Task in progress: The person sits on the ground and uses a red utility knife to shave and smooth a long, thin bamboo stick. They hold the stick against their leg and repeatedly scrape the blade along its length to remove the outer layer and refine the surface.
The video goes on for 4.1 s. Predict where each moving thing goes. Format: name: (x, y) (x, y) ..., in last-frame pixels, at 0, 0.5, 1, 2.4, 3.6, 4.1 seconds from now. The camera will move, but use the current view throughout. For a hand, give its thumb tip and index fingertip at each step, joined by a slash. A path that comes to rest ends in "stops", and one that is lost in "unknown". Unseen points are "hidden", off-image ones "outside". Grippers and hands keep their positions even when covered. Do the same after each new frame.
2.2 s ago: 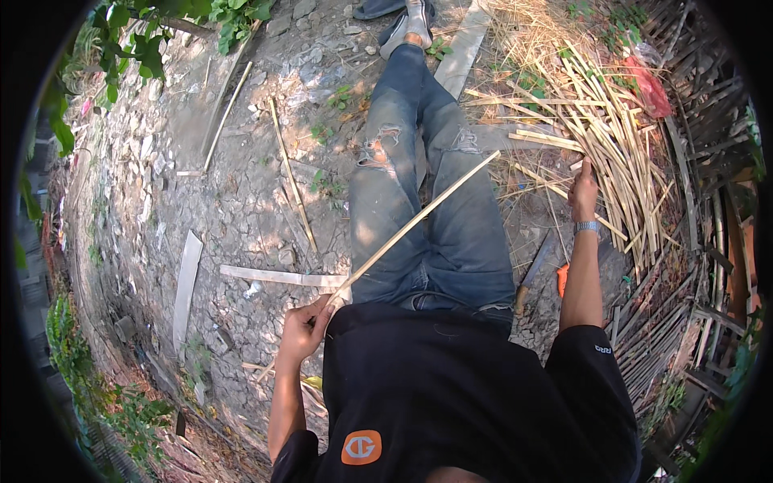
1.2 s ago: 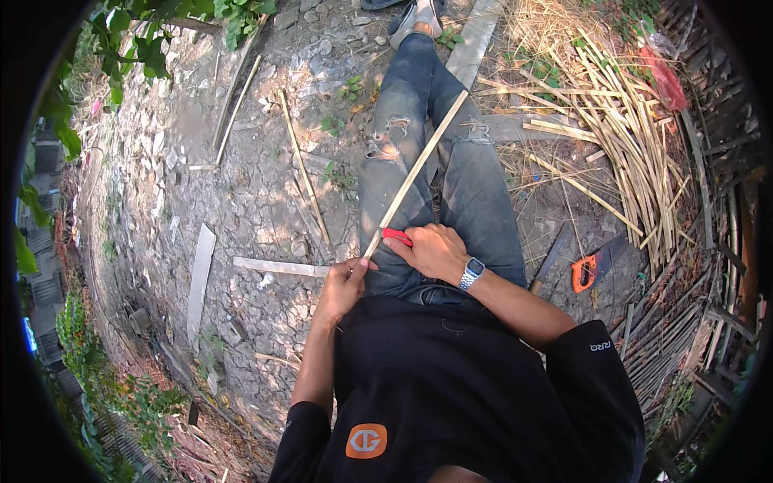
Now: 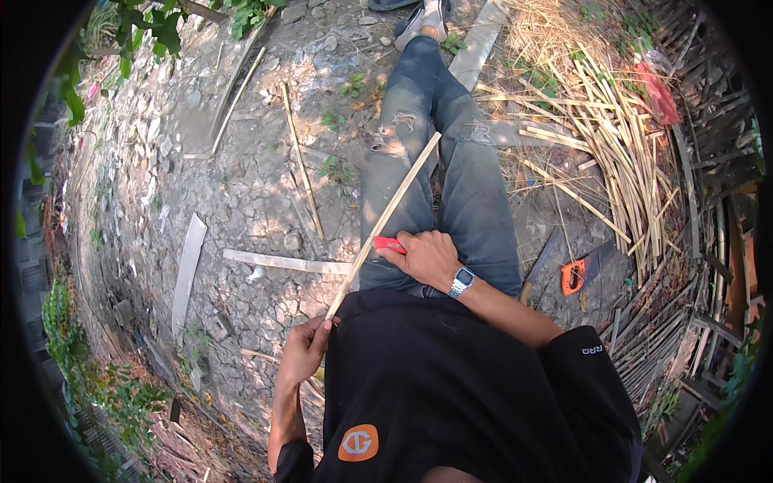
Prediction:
long thin bamboo stick: (376, 232) (364, 271) (393, 207) (417, 183) (375, 225) (378, 258)
red utility knife: (389, 245) (522, 125) (583, 160) (599, 179) (399, 220) (610, 179)
left hand: (329, 320)/(337, 322) (304, 337)/(310, 330) (327, 283)/(339, 285) (364, 260)/(370, 255) (329, 308)/(333, 299) (312, 318)/(317, 308)
right hand: (381, 250)/(409, 250) (515, 120)/(517, 144) (566, 154)/(571, 177) (591, 169)/(582, 164) (392, 223)/(412, 230) (609, 170)/(597, 191)

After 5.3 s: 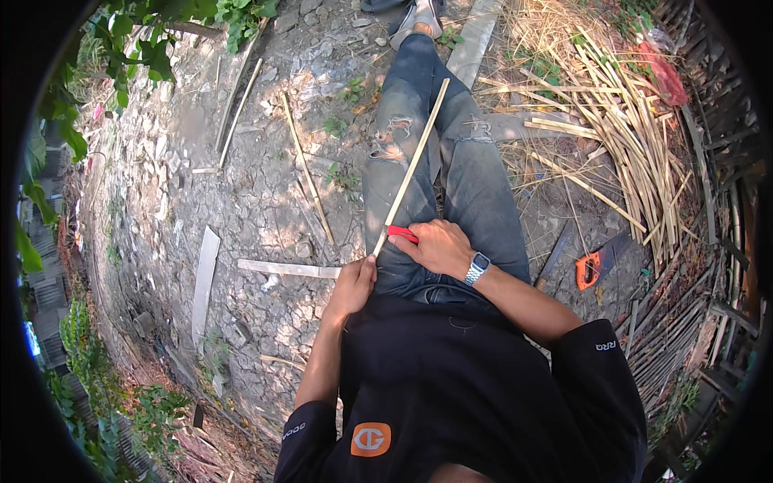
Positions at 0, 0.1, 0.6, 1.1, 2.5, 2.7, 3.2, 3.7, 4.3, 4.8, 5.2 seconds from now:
long thin bamboo stick: (408, 176) (409, 176) (387, 208) (446, 218) (415, 190) (407, 170) (409, 172) (385, 224) (356, 285) (412, 185) (411, 200)
red utility knife: (402, 234) (403, 234) (397, 233) (493, 197) (427, 191) (412, 204) (401, 229) (400, 229) (447, 209) (488, 191) (412, 205)
left hand: (371, 255)/(371, 282) (370, 256)/(370, 281) (343, 304)/(344, 331) (380, 291)/(373, 304) (379, 270)/(374, 292) (373, 252)/(377, 267) (374, 248)/(368, 257) (350, 297)/(343, 304) (318, 348)/(314, 354) (362, 267)/(361, 283) (378, 263)/(373, 276)
right hand: (396, 241)/(419, 246) (396, 241)/(419, 245) (390, 240)/(416, 238) (484, 194)/(506, 205) (403, 207)/(415, 212) (399, 221)/(411, 209) (394, 235)/(418, 238) (393, 233)/(419, 237) (617, 140)/(611, 170) (480, 188)/(491, 211) (392, 219)/(403, 218)

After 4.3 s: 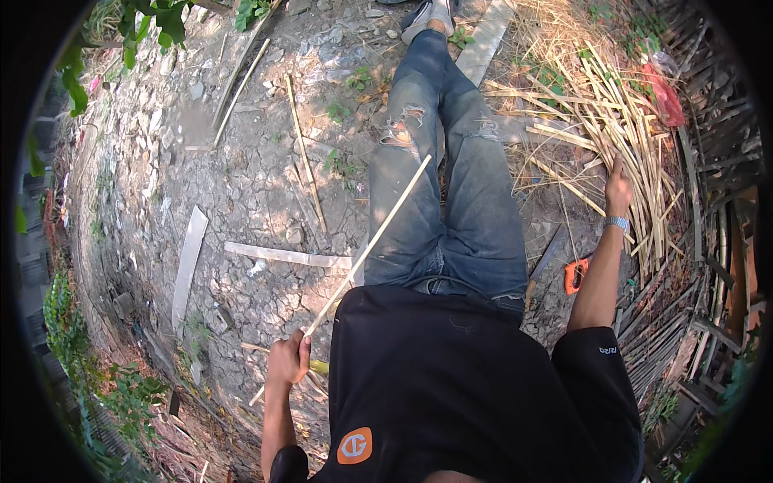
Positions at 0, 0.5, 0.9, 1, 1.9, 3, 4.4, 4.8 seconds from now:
long thin bamboo stick: (350, 274) (418, 175) (415, 190) (420, 188) (415, 171) (406, 167) (417, 144) (420, 152)
red utility knife: (451, 202) (492, 188) (416, 196) (414, 199) (405, 230) (559, 173) (411, 221) (408, 217)
left hand: (307, 337)/(302, 343) (361, 254)/(357, 271) (378, 251)/(370, 264) (378, 250)/(374, 263) (385, 232)/(391, 244) (355, 257)/(364, 267) (385, 226)/(383, 210) (387, 231)/(387, 218)
right hand: (616, 152)/(608, 180) (486, 184)/(493, 208) (396, 207)/(406, 208) (395, 216)/(404, 211) (398, 235)/(422, 242) (550, 167)/(552, 184) (403, 229)/(426, 231) (400, 220)/(424, 221)

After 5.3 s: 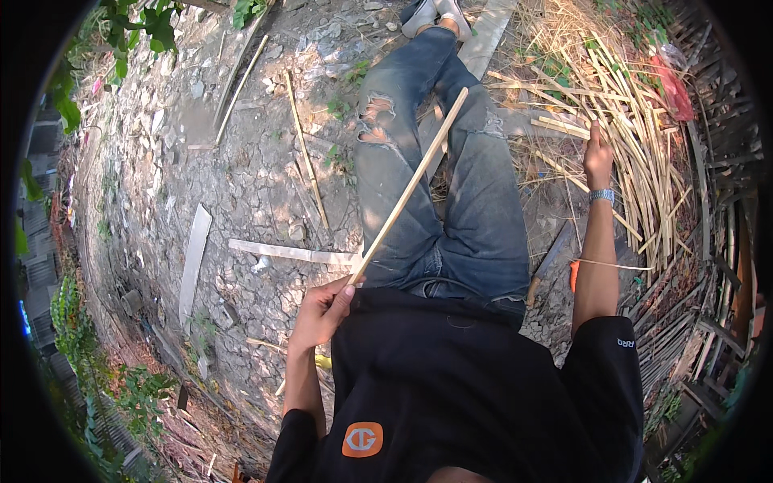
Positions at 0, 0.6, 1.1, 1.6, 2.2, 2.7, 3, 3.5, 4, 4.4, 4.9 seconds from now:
long thin bamboo stick: (405, 197) (445, 132) (440, 138) (410, 151) (423, 131) (438, 136) (443, 136) (411, 176) (456, 133) (451, 206) (425, 123)
red utility knife: (421, 206) (444, 192) (427, 197) (449, 216) (474, 237) (490, 175) (434, 203) (437, 205) (439, 207) (542, 106) (501, 155)
left hand: (354, 288)/(365, 281) (411, 207)/(422, 203) (399, 218)/(408, 216) (367, 250)/(374, 235) (383, 226)/(387, 208) (398, 218)/(410, 212) (404, 221)/(407, 206) (354, 266)/(357, 249) (415, 219)/(414, 202) (388, 268)/(390, 255) (390, 220)/(394, 204)
right hand: (592, 120)/(584, 149) (437, 194)/(454, 203) (429, 194)/(453, 195) (619, 152)/(610, 173) (482, 254)/(493, 245) (485, 178)/(500, 186) (427, 208)/(453, 208) (595, 111)/(588, 133) (430, 218)/(457, 215) (540, 111)/(543, 136) (496, 154)/(508, 166)

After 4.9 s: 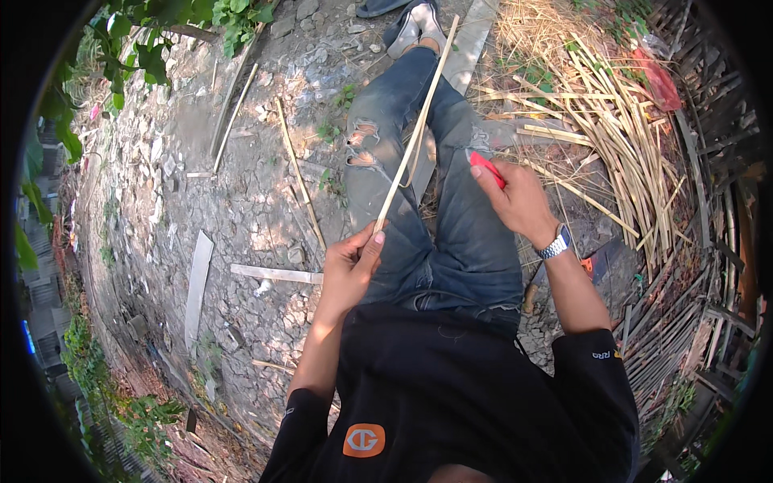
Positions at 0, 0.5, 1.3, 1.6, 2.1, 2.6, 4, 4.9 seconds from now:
long thin bamboo stick: (412, 144) (436, 182) (478, 109) (474, 103) (465, 101) (453, 100) (249, 268) (430, 122)
red utility knife: (487, 169) (478, 150) (470, 89) (451, 94) (450, 113) (460, 120) (479, 183) (416, 205)
left hand: (382, 238)/(386, 223) (388, 271)/(390, 260) (460, 219)/(432, 230) (453, 215)/(436, 219) (440, 226)/(426, 224) (433, 221)/(416, 222) (266, 265)/(256, 271) (366, 262)/(380, 260)
right hand: (481, 168)/(495, 179) (473, 148)/(491, 162) (467, 89)/(462, 130) (451, 93)/(439, 136) (455, 109)/(436, 144) (463, 122)/(433, 141) (499, 148)/(490, 192) (383, 228)/(386, 211)

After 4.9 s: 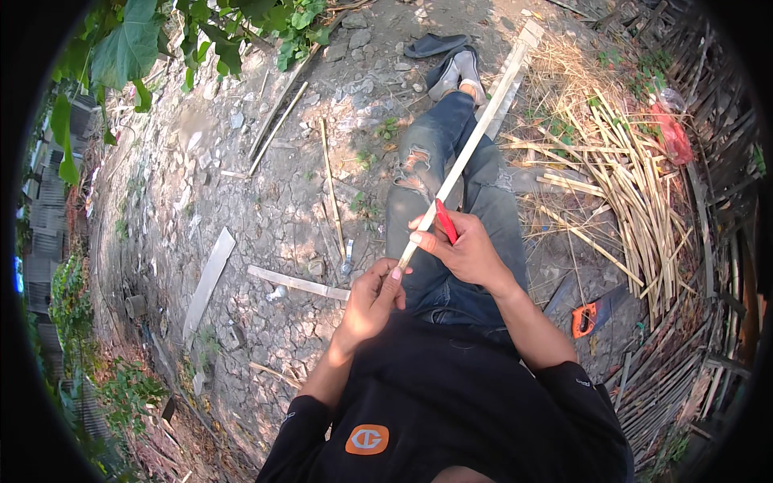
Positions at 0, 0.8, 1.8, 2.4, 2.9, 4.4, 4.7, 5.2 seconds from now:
long thin bamboo stick: (465, 155) (479, 179) (348, 37) (477, 36) (508, 56) (436, 118) (448, 110) (478, 194)
red utility knife: (446, 222) (466, 240) (412, 228) (532, 73) (560, 71) (447, 165) (479, 162) (539, 251)
dark slide sandal: (435, 46) (435, 46) (435, 46) (435, 46) (435, 46) (430, 69) (422, 46) (418, 114)
left hand: (394, 269)/(405, 271) (428, 281)/(442, 277) outside (485, 193)/(493, 153) (473, 205)/(483, 159) (468, 177)/(479, 136) (460, 183)/(469, 138) (465, 166)/(475, 125)
right hand: (416, 237)/(419, 226) (434, 257)/(441, 259) (387, 234)/(387, 214) (534, 76)/(535, 75) (560, 74)/(565, 78) (437, 170)/(436, 169) (465, 169)/(463, 168) (520, 267)/(512, 264)

